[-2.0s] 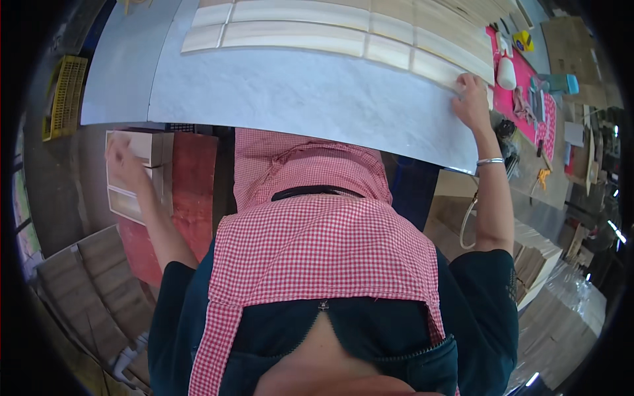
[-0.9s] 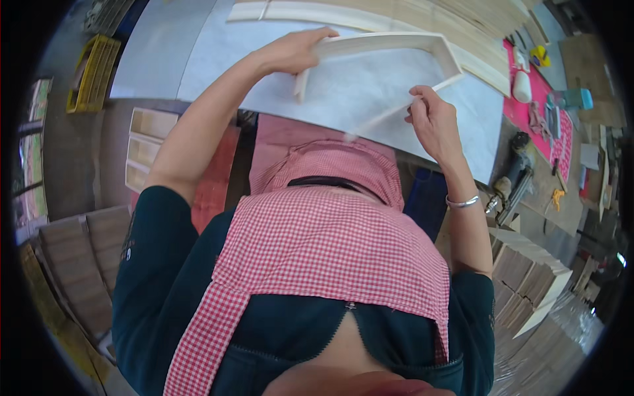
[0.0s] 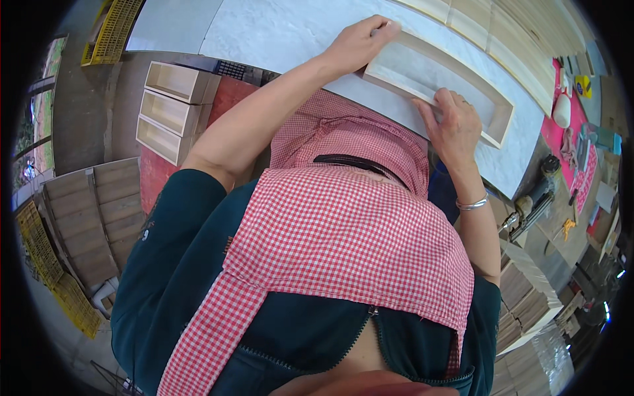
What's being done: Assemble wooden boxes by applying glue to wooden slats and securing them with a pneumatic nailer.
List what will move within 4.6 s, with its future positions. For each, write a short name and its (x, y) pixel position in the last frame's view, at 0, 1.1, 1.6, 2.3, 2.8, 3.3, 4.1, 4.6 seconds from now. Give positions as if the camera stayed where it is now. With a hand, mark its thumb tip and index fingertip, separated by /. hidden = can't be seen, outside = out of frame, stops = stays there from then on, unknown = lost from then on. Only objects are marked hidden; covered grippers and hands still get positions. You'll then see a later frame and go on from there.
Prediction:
grooved wooden slat folding into a box frame: (438, 84) (448, 91) (434, 90) (477, 76) (495, 72) (495, 78) (494, 69) (490, 67)
pneumatic nailer: (536, 191) (536, 191) (536, 191) (551, 196) (485, 177) (481, 170) (475, 170) (471, 165)
left hand: (398, 50)/(388, 31) (377, 85)/(392, 31) (371, 84)/(389, 29) (426, 86)/(420, 44) (437, 92)/(429, 41) (435, 96)/(432, 45) (445, 78)/(438, 59) (450, 77)/(440, 59)
right hand: (418, 100)/(439, 109) (382, 95)/(370, 73) (415, 110)/(420, 88) (544, 193)/(546, 197) (459, 187)/(470, 181) (436, 177)/(465, 165) (442, 178)/(467, 171) (437, 176)/(466, 169)

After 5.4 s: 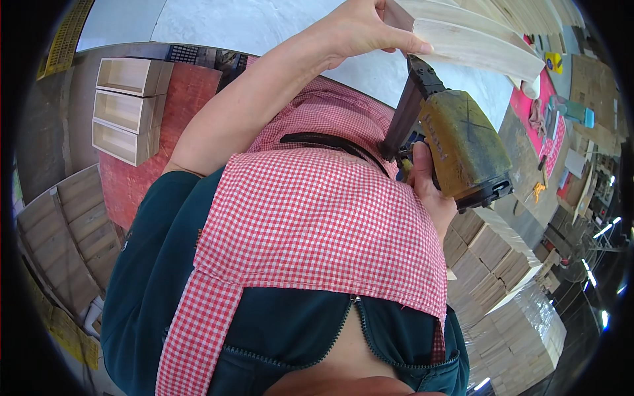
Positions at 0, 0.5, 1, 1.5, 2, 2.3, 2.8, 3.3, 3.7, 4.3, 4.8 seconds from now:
grooved wooden slat folding into a box frame: (466, 40) (445, 41) (455, 38) (403, 64) (395, 67) (403, 66) (409, 31) stops
pneumatic nailer: (449, 139) (525, 160) (512, 153) (514, 166) stops
white glue bottle with red nozzle: (532, 87) (532, 87) (532, 87) (532, 87) (532, 87) (532, 87) (532, 87) (529, 79) (546, 93) (408, 33) (413, 22)
left hand: (428, 49)/(409, 32) (405, 49)/(382, 12) (427, 60)/(396, 1) outside/(319, 34) (319, 28)/(314, 33) (318, 31)/(316, 33) outside (339, 48)/(344, 47) (385, 64)/(401, 53) (383, 94)/(395, 69) (386, 101)/(396, 73)
right hand: (410, 151)/(442, 144) (515, 164)/(521, 163) (504, 163)/(520, 164) (499, 108)/(485, 95) (480, 117)/(462, 115) (461, 136)/(448, 125) (476, 72)/(468, 78) (520, 75)/(527, 92) (552, 102)/(547, 101) (417, 36)/(434, 27) (411, 26)/(441, 13)

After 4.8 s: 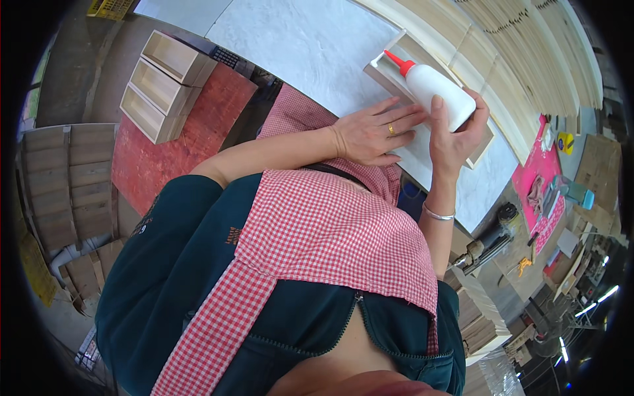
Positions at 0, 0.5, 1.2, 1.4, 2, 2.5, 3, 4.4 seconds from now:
white glue bottle with red nozzle: (437, 94) (448, 76) (482, 120) (491, 140) (507, 182) (500, 202) (478, 187) (476, 198)
right hand: (434, 98)/(464, 90) (441, 80)/(475, 76) (475, 121)/(503, 126) (486, 141)/(511, 148) (504, 181)/(520, 191) (496, 201)/(512, 210) (475, 188)/(494, 188) (471, 199)/(491, 205)

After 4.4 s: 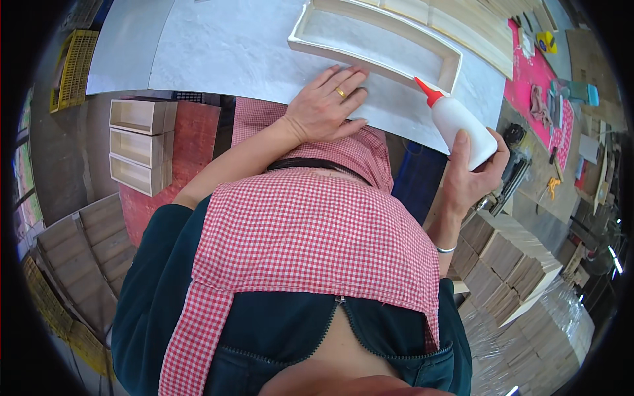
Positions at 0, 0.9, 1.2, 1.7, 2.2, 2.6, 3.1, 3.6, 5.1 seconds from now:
white glue bottle with red nozzle: (461, 129) (520, 116) (541, 76) (532, 73) stops
flat rectangular wooden panel: hidden hidden hidden hidden (526, 302) (587, 277) (371, 85) (369, 25) (366, 32)
left hand: (365, 119)/(362, 92) (357, 120)/(357, 93) (352, 122)/(355, 95) (343, 117)/(348, 92) (356, 113)/(363, 87) (353, 109)/(362, 86) (316, 85)/(324, 83) (269, 69)/(286, 68) (301, 44)/(297, 37)
right hand: (458, 133)/(485, 131) (519, 123)/(522, 131) (532, 73)/(539, 89) (565, 123)/(562, 133) (528, 293)/(519, 309) (567, 275)/(559, 290) (425, 148)/(428, 83) (430, 66)/(417, 11) (416, 72)/(413, 27)

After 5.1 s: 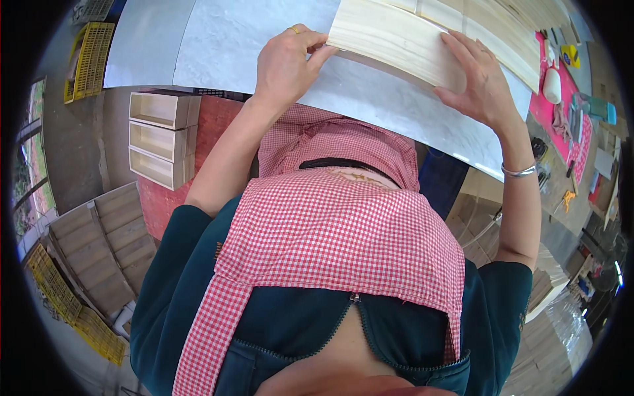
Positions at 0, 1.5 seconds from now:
flat rectangular wooden panel: (398, 42) (417, 54)
left hand: (333, 50)/(329, 42) (323, 50)/(316, 42)
right hand: (445, 84)/(444, 39) (482, 122)/(483, 120)

